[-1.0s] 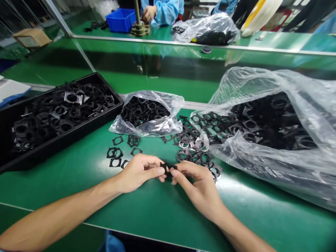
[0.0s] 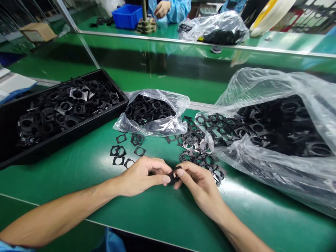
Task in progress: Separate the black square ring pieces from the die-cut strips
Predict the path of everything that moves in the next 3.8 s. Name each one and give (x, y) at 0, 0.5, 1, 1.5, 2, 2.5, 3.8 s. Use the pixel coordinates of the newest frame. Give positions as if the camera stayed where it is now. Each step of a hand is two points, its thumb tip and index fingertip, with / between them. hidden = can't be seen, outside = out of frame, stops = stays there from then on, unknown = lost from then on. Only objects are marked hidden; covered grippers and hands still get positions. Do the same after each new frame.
black square ring piece: (173, 176) (172, 174) (172, 173) (171, 170) (172, 170) (171, 170) (70, 82)
left hand: (172, 178)/(171, 180) (172, 169)/(168, 173) (171, 167)/(171, 172) (172, 164)/(171, 167) (170, 167)/(168, 166) (169, 170)/(170, 169) (64, 83)/(67, 80)
right hand: (175, 168)/(175, 177) (176, 168)/(173, 182) (175, 173)/(175, 173) (174, 172)/(176, 169) (174, 172)/(178, 172) (174, 169)/(177, 169) (192, 152)/(188, 146)

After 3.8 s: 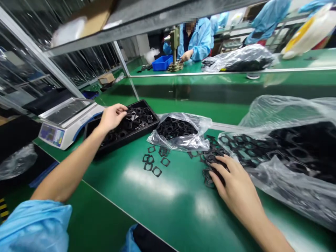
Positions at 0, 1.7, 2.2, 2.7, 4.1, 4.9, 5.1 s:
thin black square ring: hidden hidden hidden (189, 177) (193, 181) (193, 183) (193, 178)
black square ring piece: hidden (204, 188) (195, 192) (203, 184) (196, 182) (196, 184) (195, 178)
right hand: (212, 170)/(209, 165) (206, 188)/(201, 186) (198, 194)/(192, 188) (207, 184)/(203, 180) (198, 182)/(196, 177) stops

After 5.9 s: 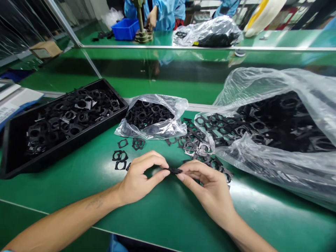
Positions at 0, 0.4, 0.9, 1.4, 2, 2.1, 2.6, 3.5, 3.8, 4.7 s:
left hand: (168, 169)/(167, 169) (165, 168)/(168, 168) (166, 169)/(172, 168) (168, 170)/(169, 172) (170, 171)/(168, 173) (170, 171)/(169, 174) (173, 173)/(172, 178) (168, 173)/(167, 179) stops
right hand: (177, 172)/(178, 173) (177, 172)/(180, 172) (179, 172)/(177, 170) (180, 176)/(178, 177) (175, 174)/(176, 175) (174, 175)/(174, 177) (175, 174)/(176, 190) (172, 174)/(177, 181) (173, 172)/(175, 178) (175, 172)/(178, 187)

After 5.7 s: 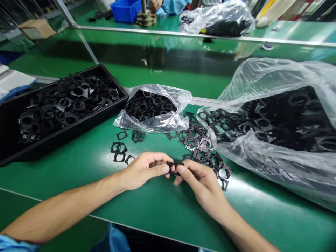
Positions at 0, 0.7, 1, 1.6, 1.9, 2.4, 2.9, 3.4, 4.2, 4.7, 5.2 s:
left hand: (174, 167)/(173, 170) (172, 171)/(174, 167) (173, 167)/(169, 165) (174, 165)/(169, 163) (174, 164)/(169, 168) (175, 166)/(169, 172) (172, 168)/(171, 175) (173, 164)/(172, 168) (173, 164)/(172, 164) (169, 165)/(169, 162) (168, 167)/(170, 167)
right hand: (177, 163)/(177, 182) (176, 167)/(181, 185) (173, 172)/(175, 175) (178, 167)/(175, 168) (176, 166)/(178, 179) (179, 166)/(179, 184) (177, 164)/(177, 172) (177, 166)/(180, 172) (177, 167)/(178, 165) (177, 167)/(179, 167) (179, 168)/(180, 172)

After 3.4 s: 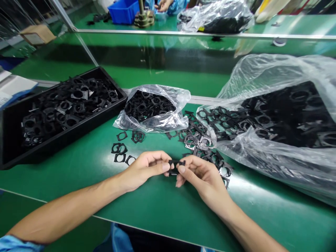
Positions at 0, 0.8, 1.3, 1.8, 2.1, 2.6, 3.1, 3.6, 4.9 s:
thin black square ring: (175, 167) (175, 167) (175, 166) (176, 171) (174, 165) (80, 79) hidden hidden hidden
black square ring piece: (176, 167) (176, 167) (175, 166) (176, 171) (175, 165) (80, 79) hidden hidden hidden
thin black square ring: hidden hidden hidden (137, 135) (137, 135) (137, 135) (136, 139) (173, 163) (170, 163)
black square ring piece: hidden hidden hidden hidden hidden hidden hidden (195, 154) (178, 163)
left hand: (172, 163)/(171, 167) (173, 163)/(171, 163) (169, 164)/(168, 162) (167, 167)/(170, 166) (170, 164)/(175, 163) (86, 82)/(90, 79) (137, 141)/(139, 140) (175, 160)/(165, 163) (169, 166)/(178, 160)
right hand: (176, 165)/(180, 171) (176, 165)/(178, 164) (176, 166)/(178, 166) (178, 167)/(179, 171) (177, 167)/(174, 168) (196, 148)/(192, 146) (193, 152)/(189, 146) (198, 150)/(198, 153) (178, 163)/(178, 168)

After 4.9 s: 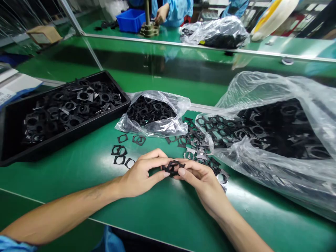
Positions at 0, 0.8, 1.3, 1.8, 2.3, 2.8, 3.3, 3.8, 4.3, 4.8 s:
thin black square ring: (169, 167) (162, 169) (166, 163) (170, 167) (172, 168) (174, 170) (173, 169) (173, 169) (173, 171) (176, 171)
left hand: (168, 170)/(177, 164) (169, 171)/(175, 162) (165, 163)/(169, 155) (168, 167)/(173, 160) (169, 169)/(173, 161) (168, 170)/(175, 163) (169, 171)/(173, 160) (166, 167)/(168, 168) (167, 166)/(167, 169) (164, 170)/(174, 173)
right hand: (177, 168)/(176, 172) (175, 168)/(174, 173) (181, 162)/(180, 166) (177, 168)/(180, 170) (176, 170)/(180, 172) (176, 171)/(180, 172) (175, 171)/(177, 172) (176, 170)/(178, 172) (176, 171)/(179, 179) (178, 165)/(181, 175)

